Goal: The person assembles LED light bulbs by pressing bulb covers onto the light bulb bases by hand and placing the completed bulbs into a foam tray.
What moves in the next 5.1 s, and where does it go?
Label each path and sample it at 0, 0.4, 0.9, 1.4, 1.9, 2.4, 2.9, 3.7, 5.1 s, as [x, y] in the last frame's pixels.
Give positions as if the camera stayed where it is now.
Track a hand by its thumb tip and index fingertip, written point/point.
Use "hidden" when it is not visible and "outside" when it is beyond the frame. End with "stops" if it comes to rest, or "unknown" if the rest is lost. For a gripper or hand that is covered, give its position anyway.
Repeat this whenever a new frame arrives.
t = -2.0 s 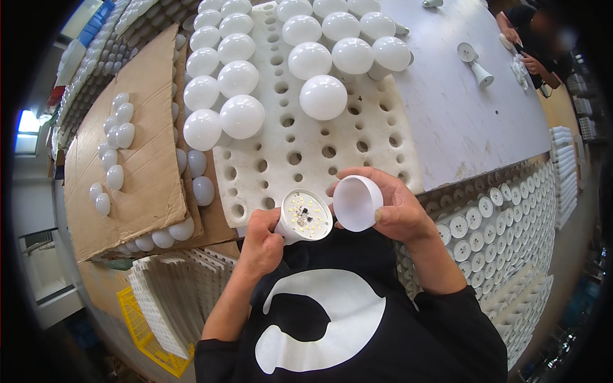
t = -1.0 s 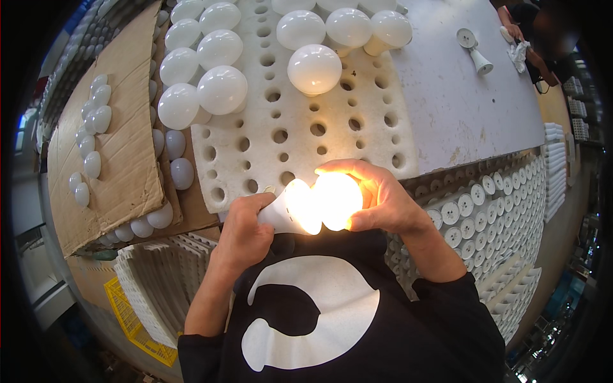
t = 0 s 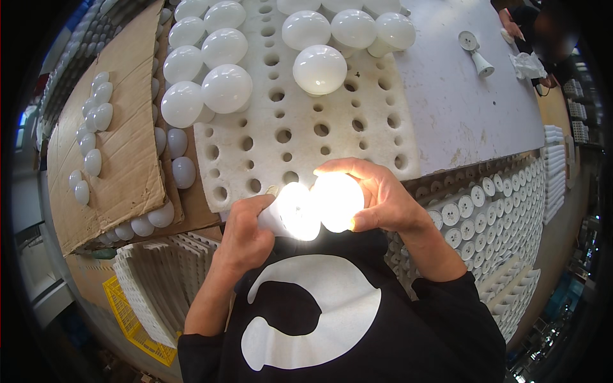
white LED bulb base: [288, 213] [289, 211] [291, 212] [295, 216] [298, 246] [301, 268] [295, 226] [286, 209] hidden
white dome bulb cover: [339, 201] [338, 200] [338, 200] [330, 211] [332, 245] [329, 268] [327, 219] [315, 195] [373, 64]
left hand: [265, 226]/[275, 212] [267, 226]/[275, 212] [266, 230]/[275, 216] [269, 225]/[275, 217] [275, 254]/[280, 242] [273, 271]/[281, 262] [270, 237]/[283, 245] [267, 220]/[274, 219] [269, 192]/[283, 172]
right hand: [351, 227]/[319, 170] [349, 225]/[319, 167] [344, 227]/[319, 171] [331, 245]/[310, 184] [320, 214]/[298, 227] [320, 237]/[306, 253] [320, 258]/[302, 190] [316, 233]/[305, 170] [453, 53]/[470, 45]

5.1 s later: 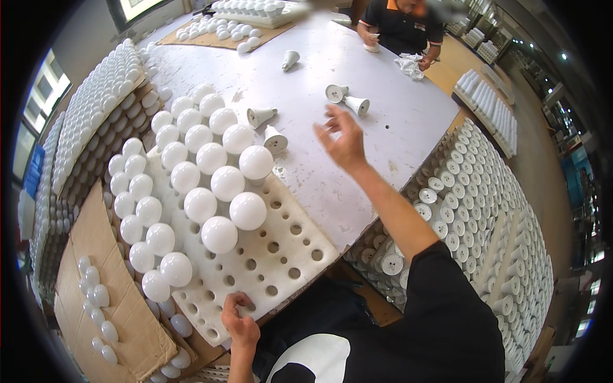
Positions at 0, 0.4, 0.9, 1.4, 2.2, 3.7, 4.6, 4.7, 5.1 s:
white LED bulb base: [357, 105] [361, 107] [371, 117] [266, 342] outside [255, 359] [282, 362] [283, 363] [293, 367]
white dome bulb cover: [101, 296] [101, 296] [101, 296] [101, 296] [118, 303] [258, 337] [290, 351] [292, 351] [303, 358]
left hand: [245, 318]/[246, 301] [246, 314]/[243, 305] [238, 309]/[233, 295] [260, 348]/[272, 333] outside [246, 376]/[245, 358] [269, 377]/[270, 371] [270, 377]/[272, 372] [278, 380]/[280, 376]
right hand: [316, 131]/[327, 111] [354, 113]/[369, 97] [368, 119]/[377, 114] [286, 355]/[232, 342] [122, 302]/[113, 297] [267, 351]/[233, 326] [263, 348]/[264, 356] [261, 345]/[265, 359] [275, 346]/[280, 361]

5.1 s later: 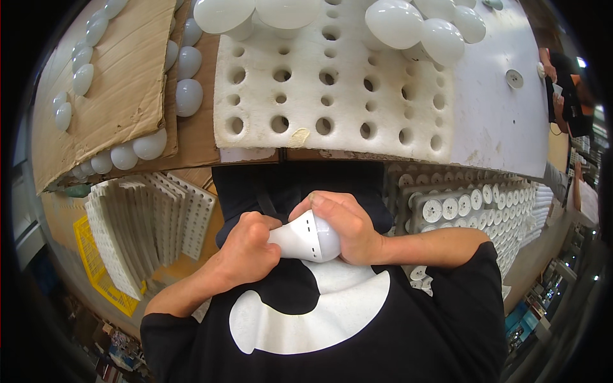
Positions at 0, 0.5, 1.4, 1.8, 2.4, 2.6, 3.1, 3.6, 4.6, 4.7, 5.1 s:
white LED bulb base: [297, 238] [296, 200] [454, 100] [466, 57] hidden hidden hidden hidden hidden hidden hidden
white dome bulb cover: [327, 237] [335, 186] [496, 116] [495, 64] [479, 62] stops
white LED bulb base: hidden hidden [469, 29] [469, 29] [469, 29] [469, 29] [462, 40] [524, 117] [208, 207] [206, 205] [193, 202]
white dome bulb cover: [82, 79] [82, 79] [82, 79] [82, 79] [82, 79] [82, 79] [82, 79] [82, 79] [89, 77] [91, 78] [130, 128]
left hand: [268, 245]/[272, 241] [272, 217]/[284, 219] [266, 171]/[279, 157] [259, 160]/[273, 152] [267, 141]/[281, 138] [265, 136]/[274, 135] [263, 138]/[270, 137] [272, 147]/[286, 136] [201, 222]/[214, 216] [199, 222]/[212, 216] [185, 211]/[202, 204]
right hand: [316, 201]/[296, 223] [322, 211]/[304, 153] [469, 134]/[496, 98] [472, 75]/[499, 51] [467, 74]/[485, 47] [473, 41]/[485, 32] [444, 40]/[453, 35] [530, 133]/[526, 113] [90, 88]/[82, 69] [95, 85]/[84, 72] [125, 147]/[117, 108]

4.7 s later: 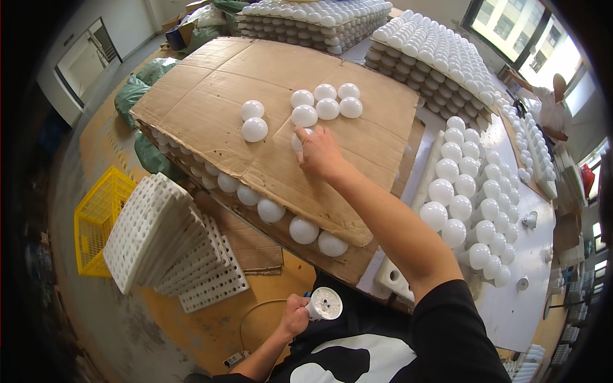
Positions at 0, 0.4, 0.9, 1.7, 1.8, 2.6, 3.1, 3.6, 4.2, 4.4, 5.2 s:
white LED bulb base: [324, 304] [328, 299] [372, 320] [381, 324] [381, 324] [376, 332] [378, 348] [395, 320] [397, 308] [406, 298] hidden
white dome bulb cover: [301, 141] [342, 229] [420, 315] [422, 320] [421, 321] [409, 331] [403, 350] [423, 312] [420, 309] [434, 295] [424, 250]
left hand: [307, 311]/[320, 313] [318, 300]/[329, 303] [358, 321]/[372, 319] [368, 325]/[374, 321] [368, 325]/[373, 321] [364, 333]/[367, 327] [365, 349]/[367, 346] [392, 316]/[397, 320] [384, 312]/[385, 308] [386, 303]/[393, 292] [337, 287]/[350, 273]
right hand: [301, 152]/[301, 129] [336, 239]/[343, 209] [431, 324]/[412, 296] [425, 335]/[416, 302] [422, 335]/[415, 303] [399, 340]/[398, 313] [405, 329]/[388, 339] [418, 331]/[423, 296] [403, 328]/[420, 294] [419, 312]/[438, 278] [407, 259]/[433, 232]

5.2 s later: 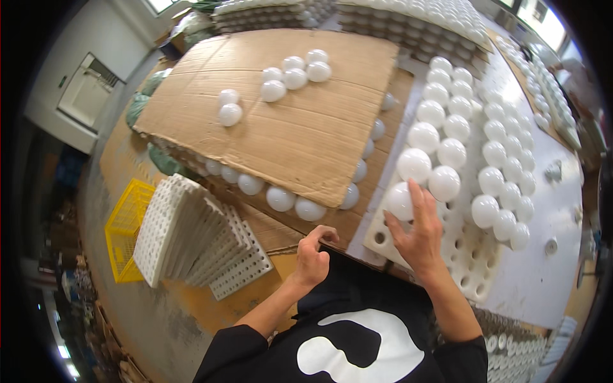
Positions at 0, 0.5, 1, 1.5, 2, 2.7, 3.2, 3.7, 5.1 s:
white LED bulb base: [551, 246] [551, 246] [551, 246] [549, 239] [562, 231] [297, 278] [312, 274] [356, 290] [361, 292]
white dome bulb cover: [230, 115] [230, 115] [222, 143] [264, 166] [265, 169] [292, 165] [331, 229] [407, 283] [399, 287]
white dome bulb cover: [228, 98] [228, 98] [219, 123] [258, 141] [258, 142] [290, 138] stops
left hand: [318, 251]/[332, 236] [210, 108]/[210, 91] [218, 131]/[226, 111] [253, 133]/[260, 110] [250, 142]/[250, 125] [283, 287]/[299, 285] [295, 283]/[311, 286] [343, 290]/[353, 285] [345, 296]/[346, 289]
right hand: [391, 215]/[412, 180] [465, 258]/[490, 234] [539, 257]/[549, 252] [539, 234]/[550, 234] [565, 241]/[570, 239] [293, 258]/[272, 221] [329, 247]/[325, 202] [407, 302]/[396, 263] [389, 312]/[388, 269]

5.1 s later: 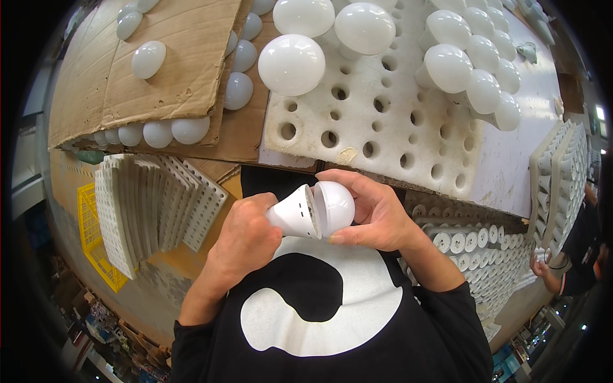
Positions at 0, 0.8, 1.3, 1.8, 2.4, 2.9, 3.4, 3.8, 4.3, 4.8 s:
white LED bulb base: [296, 214] [304, 228] [307, 240] [312, 223] [383, 122] hidden hidden hidden hidden hidden
white dome bulb cover: [334, 208] [335, 232] [343, 243] [349, 223] [429, 130] [361, 82] stops
white dome bulb cover: [148, 59] [148, 59] [148, 59] [148, 59] [148, 59] [148, 59] [154, 65] [143, 76] [146, 75] [112, 61]
white LED bulb base: [482, 45] [482, 45] [482, 45] [482, 45] [482, 45] [482, 45] [482, 45] [481, 44] [493, 65] [536, 97]
left hand: [274, 226]/[272, 217] [281, 236]/[282, 229] [284, 249]/[279, 244] [288, 226]/[292, 223] [301, 202]/[320, 184] [175, 148]/[181, 118] [147, 77]/[144, 56] [137, 89]/[133, 68] [140, 88]/[138, 64] [154, 148]/[182, 72]
right hand: [333, 243]/[320, 175] [324, 204]/[301, 208] [329, 204]/[308, 225] [343, 176]/[316, 202] [381, 163]/[426, 99] [350, 112]/[370, 47] [532, 106]/[551, 100] [492, 58]/[504, 51] [493, 72]/[497, 71] [524, 131]/[512, 97]

